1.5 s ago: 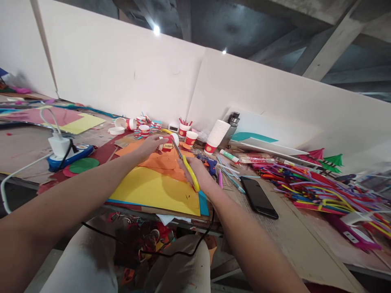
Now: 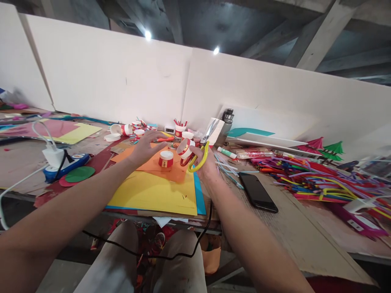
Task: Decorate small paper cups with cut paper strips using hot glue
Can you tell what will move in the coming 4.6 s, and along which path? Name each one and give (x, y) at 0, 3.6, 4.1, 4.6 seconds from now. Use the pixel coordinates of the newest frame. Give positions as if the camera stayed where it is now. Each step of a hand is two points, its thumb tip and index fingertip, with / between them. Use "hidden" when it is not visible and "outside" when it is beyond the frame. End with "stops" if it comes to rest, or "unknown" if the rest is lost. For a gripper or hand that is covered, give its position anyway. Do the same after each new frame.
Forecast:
yellow and red handled scissors: (202, 150) hidden hidden (182, 156)
red printed paper cup body: (166, 162) (171, 146) (162, 137) (159, 131)
white and red paper cup rim ring: (185, 149) (110, 140) stops
white paper cup base: (166, 155) (162, 144) (154, 136) (154, 136)
left hand: (169, 145)/(171, 142) (170, 146)/(175, 141) (162, 137)/(161, 133) (154, 132)/(156, 133)

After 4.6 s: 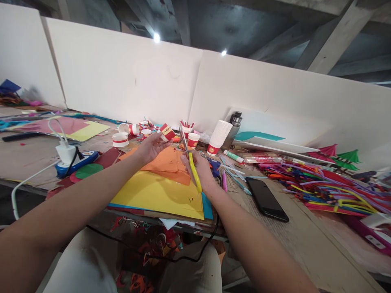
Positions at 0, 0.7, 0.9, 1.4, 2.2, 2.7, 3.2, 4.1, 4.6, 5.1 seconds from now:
right hand: (181, 157)/(182, 155) (177, 161)/(181, 161) (177, 161)/(181, 162) (177, 161)/(182, 163) (179, 162)/(182, 166) (179, 163)/(182, 167) (178, 162)/(182, 167) (178, 162)/(183, 168) (179, 163)/(181, 166) (184, 165)/(181, 165)

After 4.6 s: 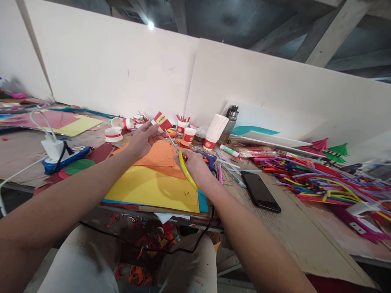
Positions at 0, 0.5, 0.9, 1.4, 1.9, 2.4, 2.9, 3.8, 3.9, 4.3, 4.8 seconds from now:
red printed paper cup body: (162, 121) (162, 121) (163, 121) (162, 123) (165, 124) (166, 126) (170, 130) (171, 132) stops
white paper cup base: (156, 126) (156, 126) (157, 126) (157, 129) (160, 130) (161, 132) (165, 135) stops
left hand: (160, 124)/(159, 124) (159, 124)/(157, 124) (158, 124)/(157, 123) (154, 120)/(158, 128) (159, 124)/(159, 131) (161, 127)/(162, 132) (163, 126)/(166, 132) (165, 130)/(166, 135) (165, 130)/(166, 134) (165, 131)/(166, 133) (169, 134)/(167, 137)

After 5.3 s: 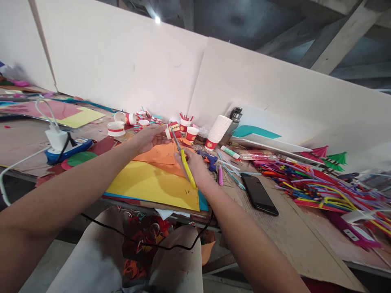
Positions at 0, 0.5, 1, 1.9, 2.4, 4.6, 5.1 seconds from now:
left hand: (168, 126)/(172, 130) (172, 128)/(173, 131) (171, 130)/(170, 131) (175, 131)/(173, 129) (175, 132)/(173, 127) (177, 134)/(176, 128) (174, 126)/(174, 130)

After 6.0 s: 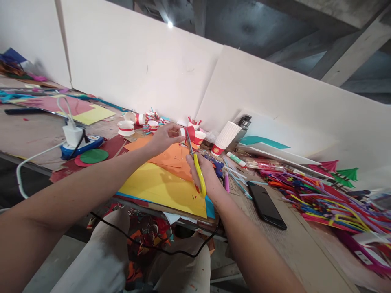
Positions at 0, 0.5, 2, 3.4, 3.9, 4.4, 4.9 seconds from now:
yellow and red handled scissors: (195, 159) (194, 158) (195, 158) (196, 159) (200, 161) (206, 152) (207, 151)
red printed paper cup body: (189, 133) (189, 133) (190, 132) (190, 135) (179, 142) (188, 151) (190, 153)
white paper cup base: (183, 134) (181, 134) (182, 133) (184, 136) (173, 141) (183, 150) (182, 144)
left hand: (187, 138)/(185, 131) (186, 134)/(185, 130) (186, 134)/(186, 130) (189, 139)/(186, 135) (177, 142)/(175, 138) (186, 149)/(190, 144) (183, 146)/(185, 137)
right hand: (186, 157)/(190, 165) (185, 157)/(191, 166) (186, 157)/(191, 165) (187, 156)/(189, 165) (194, 150)/(191, 165) (194, 152)/(200, 148) (198, 156)/(202, 147)

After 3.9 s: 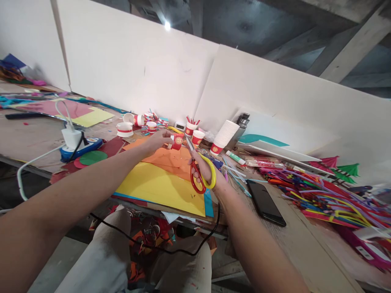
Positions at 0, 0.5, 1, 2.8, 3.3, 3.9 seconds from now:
yellow and red handled scissors: (198, 160) (204, 151) (205, 150) hidden (191, 165) (190, 170)
red printed paper cup body: (177, 142) (189, 151) (192, 152) hidden (194, 140) (194, 140)
white paper cup base: (171, 142) (182, 150) (181, 144) (167, 154) stops
left hand: (175, 142)/(173, 138) (184, 149)/(188, 143) (181, 146)/(183, 137) (173, 144)/(171, 148) (171, 142)/(169, 144) (166, 139)/(158, 139)
right hand: (192, 149)/(189, 164) (192, 152)/(198, 148) (196, 155)/(200, 146) unknown

